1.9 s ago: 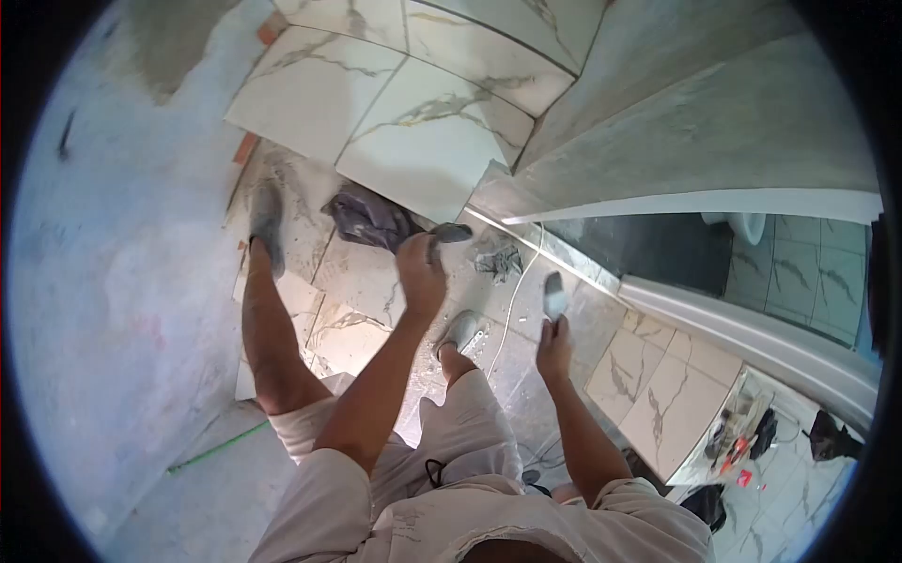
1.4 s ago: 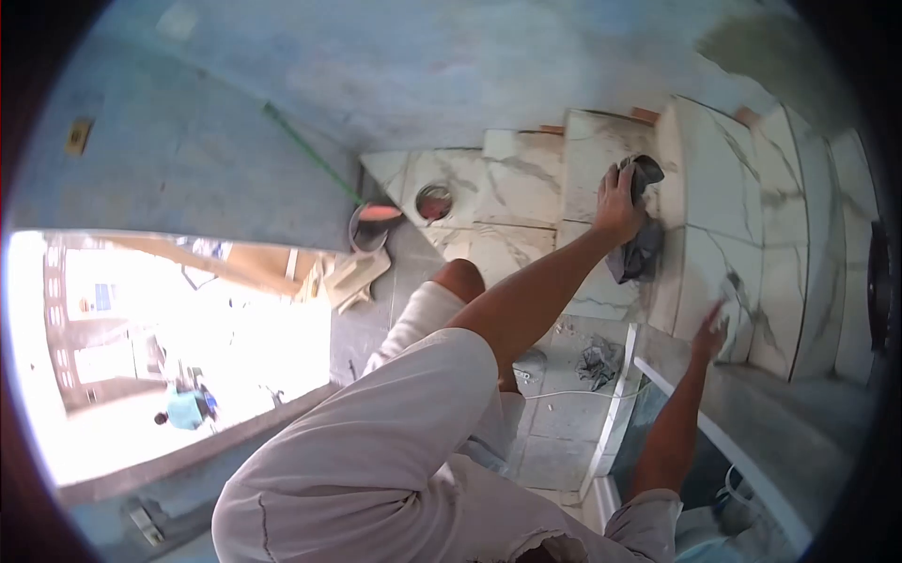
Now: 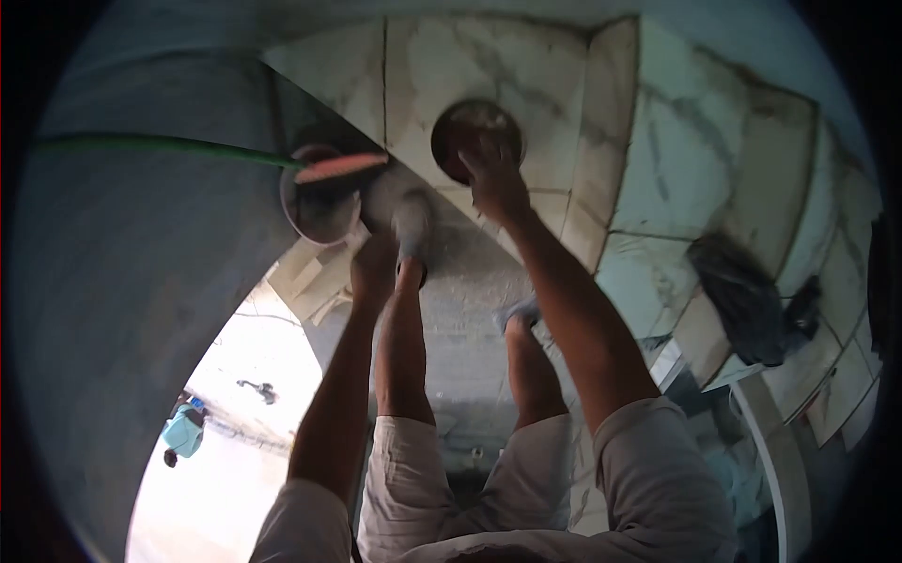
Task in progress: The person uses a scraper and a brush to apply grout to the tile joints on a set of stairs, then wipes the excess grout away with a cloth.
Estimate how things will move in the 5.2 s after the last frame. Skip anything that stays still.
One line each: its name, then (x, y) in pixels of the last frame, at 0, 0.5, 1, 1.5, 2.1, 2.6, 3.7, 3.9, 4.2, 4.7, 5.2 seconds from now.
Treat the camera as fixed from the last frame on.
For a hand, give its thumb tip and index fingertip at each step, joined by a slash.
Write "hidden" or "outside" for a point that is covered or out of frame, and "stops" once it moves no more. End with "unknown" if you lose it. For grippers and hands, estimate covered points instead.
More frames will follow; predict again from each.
red wide-blade scraper: (476, 146) (476, 146) (493, 139) (481, 141) (479, 144) (624, 238) (812, 419) (810, 407) (805, 407) (802, 406) (813, 411)
left hand: (395, 240)/(395, 233) (429, 138)/(430, 140) (432, 141)/(436, 143) (431, 142)/(435, 144) (430, 141)/(433, 145) (448, 227)/(436, 228) (852, 370)/(859, 358) (849, 347)/(855, 346) stops
right hand: (479, 181)/(463, 148) (464, 165)/(447, 139) (491, 138)/(494, 135) (472, 147)/(472, 142) (476, 149)/(475, 143) (625, 265)/(619, 246) (814, 426)/(811, 431) (814, 411)/(808, 420) (811, 406)/(804, 418) (807, 406)/(798, 419) (817, 415)/(809, 425)

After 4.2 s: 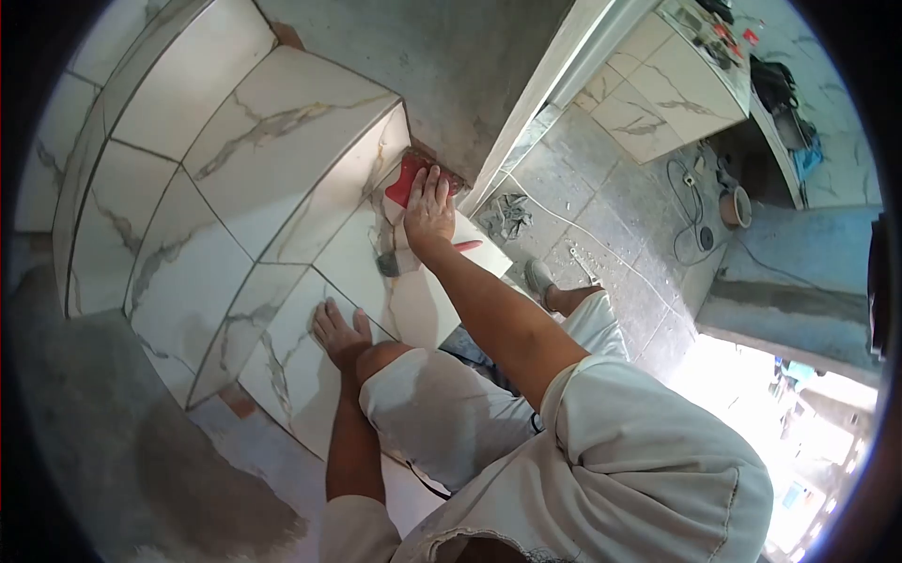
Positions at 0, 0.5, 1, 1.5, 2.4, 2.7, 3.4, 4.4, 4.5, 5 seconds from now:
red-handled paintbrush: (411, 259) (411, 259) (411, 259) (411, 259) (411, 259) (411, 259) (411, 259) (386, 276) (387, 275) (379, 276)
red wide-blade scraper: (417, 177) (429, 180) (423, 198) (424, 184) (489, 223) (551, 232) (561, 262) (474, 249) (477, 244) (568, 245)
left hand: (358, 308)/(329, 296) (356, 311)/(329, 296) (357, 310)/(328, 296) (356, 308)/(330, 295) (355, 310)/(329, 296) (342, 304)/(327, 296) (545, 258)/(548, 254) (400, 280)/(397, 266) (397, 278)/(391, 263) (329, 316)/(312, 305)
right hand: (416, 198)/(424, 165) (422, 195)/(437, 168) (419, 212)/(432, 184) (421, 193)/(434, 165) (492, 245)/(490, 208) (564, 244)/(553, 229) (610, 260)/(560, 244) (510, 245)/(477, 234) (510, 244)/(479, 230) (584, 226)/(553, 230)

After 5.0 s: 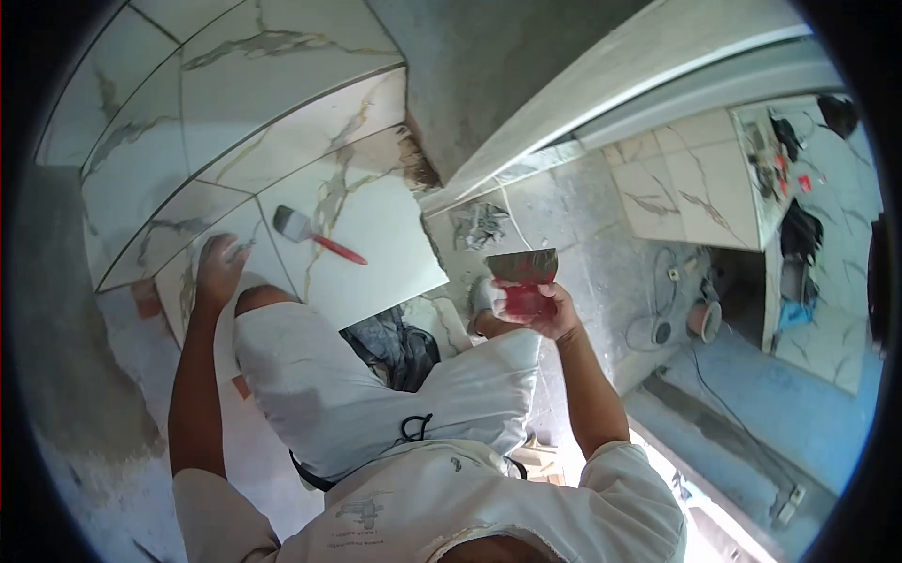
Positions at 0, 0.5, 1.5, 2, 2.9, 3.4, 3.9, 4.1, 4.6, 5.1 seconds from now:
red wide-blade scraper: (523, 283) (516, 313) (489, 252) (489, 252) (464, 258) (468, 257) (519, 269) (536, 287) (457, 306) (409, 232)
left hand: (249, 255)/(239, 238) (258, 269)/(237, 246) (260, 268)/(238, 246) (251, 273)/(233, 257) (274, 263)/(241, 247) (274, 272)/(240, 255) (289, 269)/(259, 251) (275, 269)/(254, 250) stops
right hand: (539, 281)/(507, 269) (502, 306)/(459, 311) (525, 271)/(538, 259) (513, 278)/(523, 273) (453, 256)/(454, 248) (464, 262)/(464, 253) (518, 271)/(517, 267) (531, 297)/(529, 287) (452, 310)/(455, 299) (412, 233)/(418, 223)

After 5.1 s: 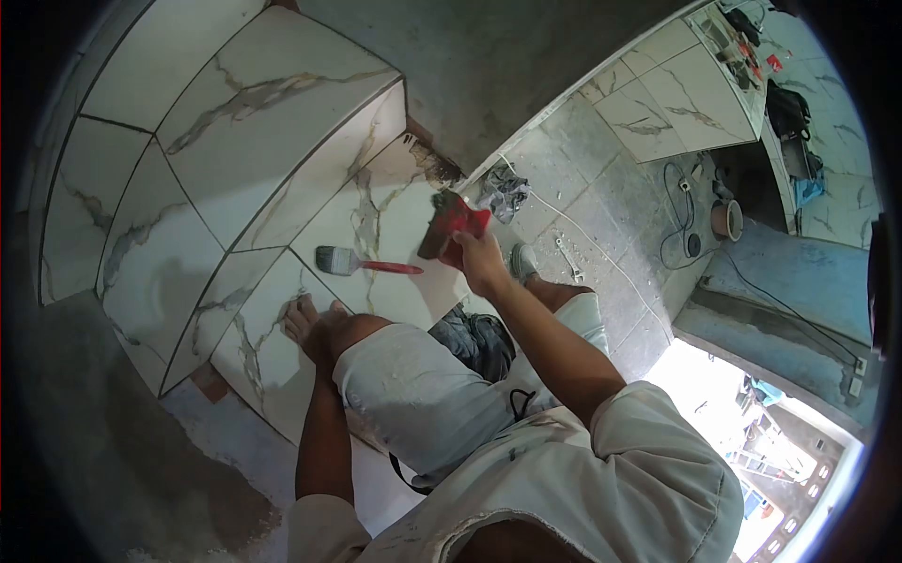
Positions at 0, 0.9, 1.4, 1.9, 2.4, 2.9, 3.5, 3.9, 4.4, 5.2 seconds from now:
red wide-blade scraper: (452, 229) (428, 180) (427, 176) (424, 176) (423, 176) (414, 178) (437, 181) (438, 175) (430, 163) (402, 175)
right hand: (456, 230)/(456, 219) (423, 190)/(437, 162) (424, 186)/(438, 157) (422, 185)/(436, 158) (422, 188)/(428, 162) (415, 188)/(413, 165) (430, 194)/(442, 170) (435, 186)/(440, 168) (426, 175)/(429, 159) (404, 183)/(403, 165)

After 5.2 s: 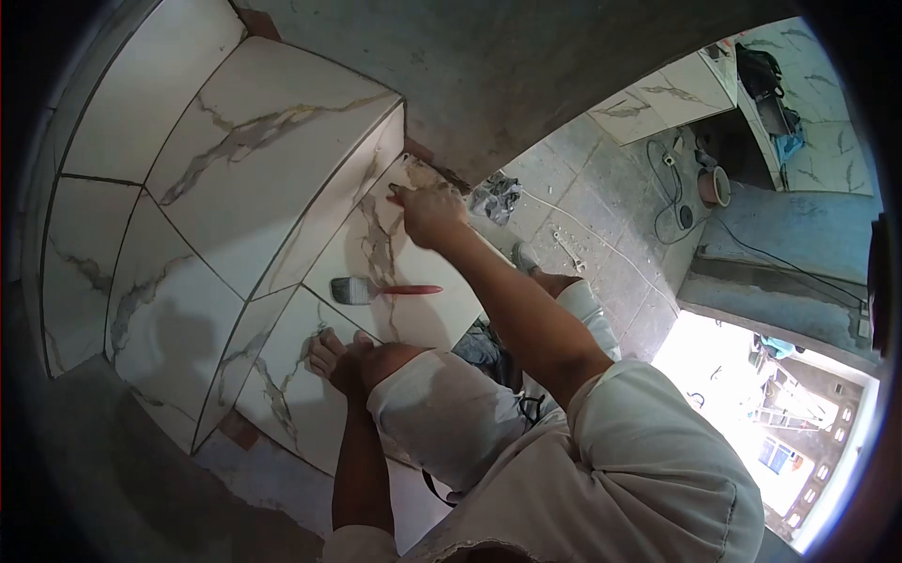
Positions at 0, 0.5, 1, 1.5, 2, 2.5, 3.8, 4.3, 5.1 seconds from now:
red wide-blade scraper: (409, 197) (429, 213) (439, 219) (418, 189) (406, 168) (379, 225) (568, 308) (618, 378) (578, 419)
left hand: (357, 331)/(326, 327) (357, 333)/(325, 326) (356, 332)/(326, 326) (356, 332)/(325, 326) (356, 331)/(324, 327) (353, 335)/(322, 330) (585, 389)/(575, 394) (660, 362)/(653, 367) (679, 345)/(676, 348)
right hand: (413, 205)/(408, 187) (436, 218)/(431, 202) (438, 230)/(435, 209) (421, 199)/(423, 188) (407, 187)/(400, 172) (404, 222)/(379, 213) (571, 285)/(549, 287) (611, 371)/(600, 372) (572, 420)/(569, 417)

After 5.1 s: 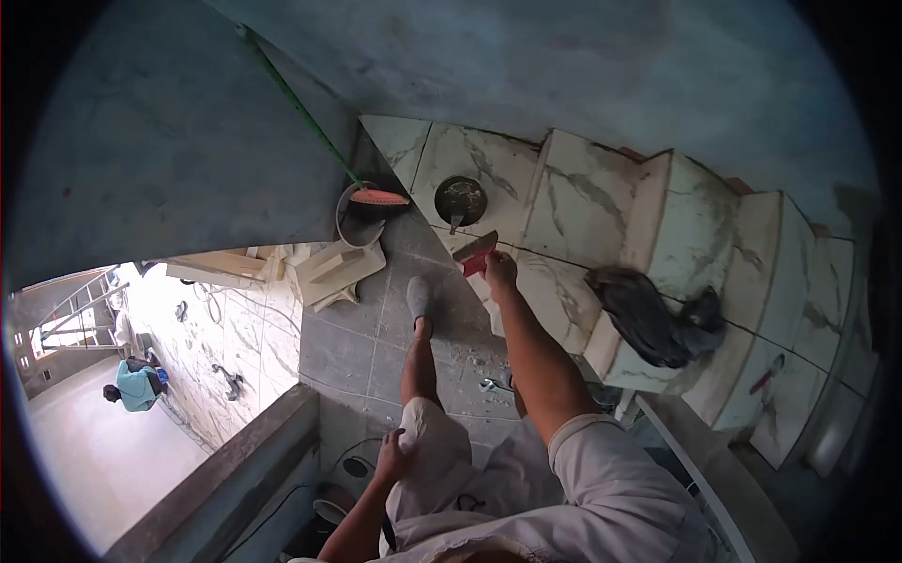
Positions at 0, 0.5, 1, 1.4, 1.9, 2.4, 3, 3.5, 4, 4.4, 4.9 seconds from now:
dark grey cloth: (655, 321) (655, 321) (655, 321) (655, 321) (655, 321) (673, 285) (672, 192) (661, 203) (681, 209) (674, 200) (688, 223)
red wide-blade scraper: (476, 253) (470, 210) (430, 255) (377, 271) stops
small black grout bowl: (459, 200) (459, 200) (416, 244) (368, 261) (375, 267) stops
left hand: (416, 443)/(401, 427) (389, 393)/(378, 368) (385, 386)/(376, 363) (388, 395)/(378, 369) (409, 326)/(399, 292) unknown
right hand: (485, 248)/(485, 248) (471, 223)/(475, 223) (429, 265)/(433, 267) (383, 279)/(385, 275) (671, 314)/(697, 333) (713, 262)/(729, 274) (706, 202)/(719, 186) (692, 175)/(702, 172) (725, 184)/(737, 193) (708, 188)/(716, 187) (724, 227)/(733, 226)

